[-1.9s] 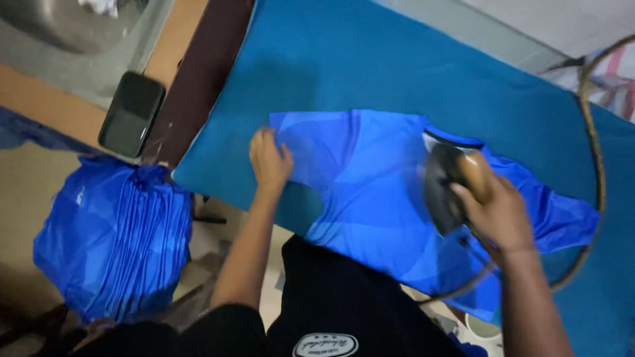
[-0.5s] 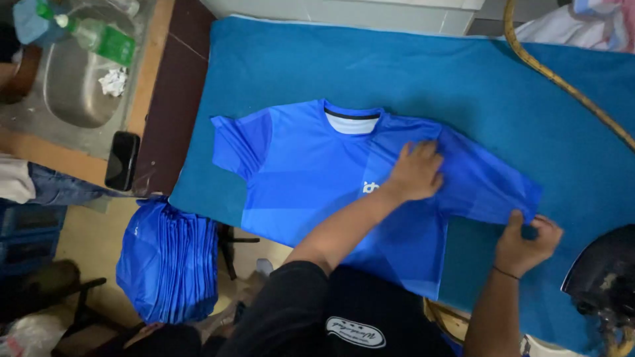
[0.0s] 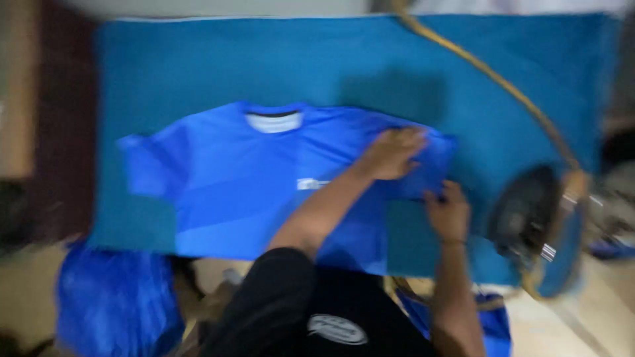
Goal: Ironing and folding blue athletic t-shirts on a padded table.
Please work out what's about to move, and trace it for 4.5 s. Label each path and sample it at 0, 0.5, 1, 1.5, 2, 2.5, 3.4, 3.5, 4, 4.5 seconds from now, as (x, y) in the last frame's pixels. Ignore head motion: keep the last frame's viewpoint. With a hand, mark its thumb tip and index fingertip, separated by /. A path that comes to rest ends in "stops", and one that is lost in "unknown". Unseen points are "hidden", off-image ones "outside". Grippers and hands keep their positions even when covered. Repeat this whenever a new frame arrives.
black steam iron with wooden handle: (531, 213) (531, 213) (531, 213) (524, 190) (409, 180) (394, 159) (425, 149) (417, 151) (423, 206) (423, 199)
left hand: (414, 166)/(424, 141) (414, 167)/(426, 135) (381, 218)/(377, 160) (438, 203)/(435, 158) (328, 159)/(322, 131) (320, 149)/(318, 120) (388, 218)/(392, 203) (388, 219)/(392, 203) (369, 151)/(372, 121) (369, 149)/(370, 118)
right hand: (426, 192)/(443, 183) (419, 184)/(433, 173) (397, 164)/(416, 134) (528, 174)/(583, 162) (414, 169)/(434, 144) (402, 141)/(416, 120) (430, 133)/(451, 112) (418, 142)/(438, 121) (427, 190)/(443, 167) (431, 188)/(451, 169)

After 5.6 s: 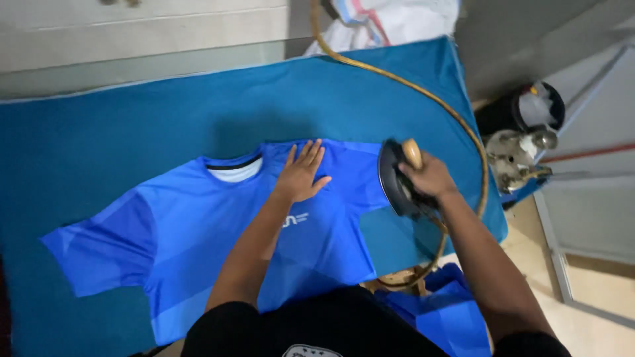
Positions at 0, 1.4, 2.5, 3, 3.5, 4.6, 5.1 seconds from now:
black steam iron with wooden handle: (402, 177) (341, 142) (332, 153) (303, 125) (330, 124) (278, 161) (283, 139)
blue athletic t-shirt: (248, 233) (248, 233) (263, 224) (263, 223) (263, 223) (261, 232) (270, 239)
left hand: (326, 180)/(318, 149) (295, 138)/(287, 126) (280, 140)/(277, 139) (284, 154)/(277, 145) (291, 180)/(277, 148) (208, 153)/(201, 161) (208, 157)/(201, 165)
right hand: (399, 170)/(411, 156) (343, 132)/(355, 118) (332, 137)/(350, 135) (304, 114)/(319, 108) (331, 109)/(344, 98) (280, 152)/(287, 128) (282, 127)/(291, 108)

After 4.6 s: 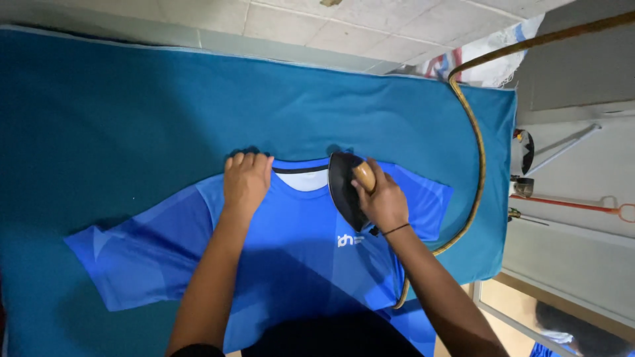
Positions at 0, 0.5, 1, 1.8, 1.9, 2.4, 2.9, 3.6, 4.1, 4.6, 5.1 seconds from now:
black steam iron with wooden handle: (351, 188) (360, 174) (364, 198) (401, 216) (374, 234) (300, 189) (308, 192) (262, 224) (239, 274) (226, 213) (220, 262)
left hand: (273, 158)/(262, 165) (270, 161)/(259, 169) (277, 177)/(260, 169) (290, 209)/(266, 174) (291, 208)/(276, 175) (307, 210)/(296, 175) (293, 208)/(268, 174) (269, 207)/(246, 174) (257, 214)/(236, 181) (223, 225)/(197, 192) (223, 231)/(193, 199)
right hand: (355, 180)/(370, 157) (362, 153)/(377, 135) (355, 153)/(364, 129) (365, 150)/(386, 117) (357, 177)/(376, 145) (335, 170)/(351, 147) (339, 154)/(351, 134) (294, 177)/(308, 148) (285, 210)/(296, 173) (243, 180)/(244, 151) (256, 180)/(261, 144)

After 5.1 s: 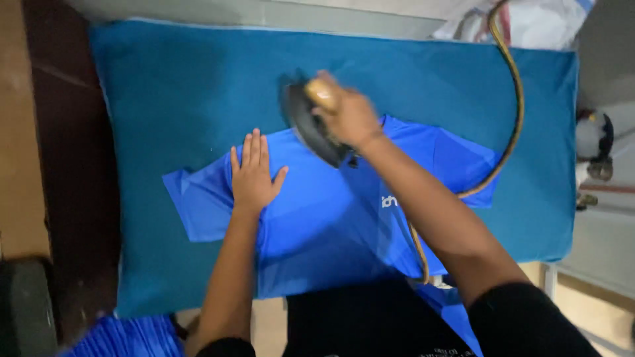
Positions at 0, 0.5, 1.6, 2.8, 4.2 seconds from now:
black steam iron with wooden handle: (317, 121) (402, 152) (504, 149) (494, 173) (494, 173)
blue athletic t-shirt: (332, 208) (332, 208) (285, 174) (409, 293) (322, 164)
left hand: (285, 165)/(260, 132) (333, 159)/(312, 127) (196, 271)/(198, 265) (198, 290)/(197, 284) (353, 274)/(353, 242)
right hand: (319, 109)/(325, 70) (403, 134)/(417, 108) (511, 157)/(540, 156) unknown

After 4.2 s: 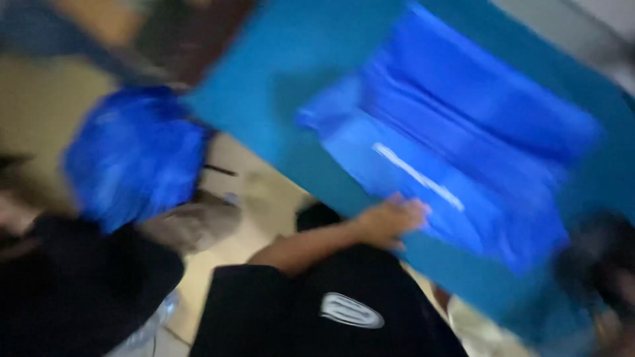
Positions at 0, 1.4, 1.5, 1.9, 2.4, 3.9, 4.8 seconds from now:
black steam iron with wooden handle: (595, 263) (445, 202) (464, 218) (446, 210) (410, 187) (467, 247) (444, 232)
blue athletic t-shirt: (451, 144) (485, 159) stops
left hand: (399, 249)/(424, 223) (381, 153)/(393, 128) (380, 150)/(390, 125) (383, 192)/(395, 160) (358, 158)/(374, 136) (400, 231)/(415, 204) (369, 182)/(377, 155)
right hand: (594, 249)/(619, 239) (447, 204)/(463, 192) (472, 217)/(491, 210) (441, 215)/(460, 200) (396, 191)/(405, 179) (472, 246)/(489, 239) (436, 240)/(446, 213)

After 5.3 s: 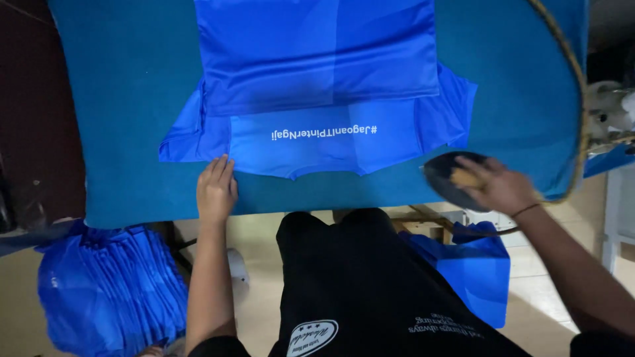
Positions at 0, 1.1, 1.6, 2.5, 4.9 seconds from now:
black steam iron with wooden handle: (461, 180) (553, 84) stops
blue athletic t-shirt: (319, 91) (437, 211) (550, 231) (563, 217) hidden
left hand: (229, 178)/(229, 160) (219, 104)/(224, 111) (464, 116)/(459, 120) (594, 148)/(595, 124) (229, 206)/(216, 200)
right hand: (461, 191)/(459, 158) (599, 252)/(573, 243) (584, 311)/(579, 311) (611, 267)/(627, 269) (387, 154)/(372, 127)

